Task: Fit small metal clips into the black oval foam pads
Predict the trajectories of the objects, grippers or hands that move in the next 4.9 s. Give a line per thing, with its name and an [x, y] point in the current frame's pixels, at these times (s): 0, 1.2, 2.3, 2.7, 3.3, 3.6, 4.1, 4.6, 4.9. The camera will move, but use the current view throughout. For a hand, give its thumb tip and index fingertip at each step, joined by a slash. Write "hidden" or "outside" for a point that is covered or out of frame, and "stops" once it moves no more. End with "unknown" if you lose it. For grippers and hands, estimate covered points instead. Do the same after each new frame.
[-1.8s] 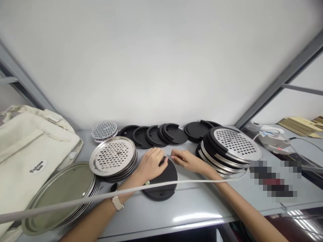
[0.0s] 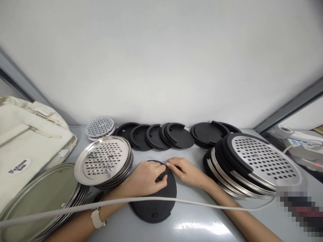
right hand: [167, 164]/[175, 173] [172, 172]/[180, 174] [174, 172]/[180, 174] [174, 174]/[180, 175] [173, 172]/[179, 174] [171, 167]/[174, 170] stops

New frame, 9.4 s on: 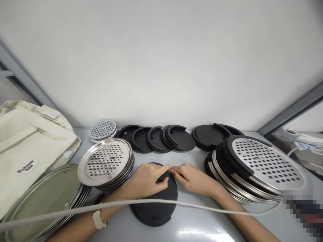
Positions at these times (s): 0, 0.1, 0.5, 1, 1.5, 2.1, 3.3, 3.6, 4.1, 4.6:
left hand: [166, 179]/[167, 175] [166, 179]/[168, 174] [166, 178]/[169, 173] [167, 178]/[170, 169] [168, 178]/[169, 170] [168, 177]/[169, 172] [167, 177]/[172, 169] [167, 177]/[172, 169] [168, 177]/[170, 169] [167, 178]/[169, 170]

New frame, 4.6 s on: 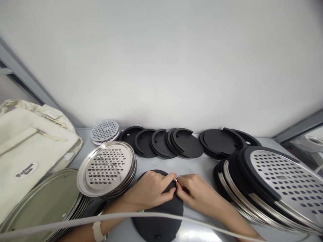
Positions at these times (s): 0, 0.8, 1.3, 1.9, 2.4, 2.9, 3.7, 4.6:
small metal clip with ring: [176, 180] [175, 181] [175, 182] [177, 189] [179, 191] [178, 190] stops
left hand: [172, 189]/[175, 180] [172, 191]/[172, 183] [172, 191]/[171, 183] [171, 191]/[172, 185] [172, 191]/[173, 183] [170, 191]/[169, 187] stops
right hand: [177, 185]/[184, 195] [176, 185]/[180, 195] [177, 187]/[182, 198] [177, 185]/[184, 198] [174, 184]/[187, 199] [175, 185]/[189, 198] [175, 189]/[191, 196] [175, 189]/[187, 199]

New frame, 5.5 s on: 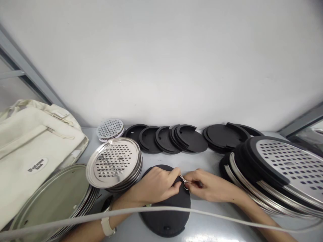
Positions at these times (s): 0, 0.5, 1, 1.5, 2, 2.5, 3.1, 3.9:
small metal clip with ring: [185, 182] [185, 181] [185, 182] [185, 178] [182, 177] [184, 176] [184, 179] [182, 175]
right hand: [190, 187]/[199, 191] [191, 188]/[192, 189] [193, 186]/[192, 189] [187, 181]/[193, 188] [183, 177]/[195, 185] [188, 181]/[194, 187] [188, 184]/[195, 189] [186, 182]/[192, 189]

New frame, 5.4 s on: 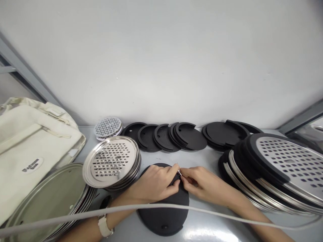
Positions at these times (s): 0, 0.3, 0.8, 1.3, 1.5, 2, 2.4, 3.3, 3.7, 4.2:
small metal clip with ring: [180, 173] [180, 173] [181, 174] [181, 175] [181, 175] [181, 172] [180, 171] [206, 153] [176, 166] [176, 171]
left hand: [177, 181]/[175, 177] [177, 181]/[174, 177] [178, 182]/[175, 178] [178, 182]/[175, 180] [178, 182]/[176, 179] [177, 181]/[175, 176] [176, 180]/[174, 177] [177, 181]/[173, 178] [175, 172]/[173, 170] [177, 173]/[175, 173]
right hand: [184, 180]/[192, 187] [185, 179]/[194, 185] [184, 178]/[189, 185] [185, 179]/[191, 187] [185, 179]/[191, 188] [183, 176]/[188, 183] [183, 175]/[187, 183] [207, 158]/[203, 163] [181, 173]/[182, 179] [179, 178]/[177, 175]

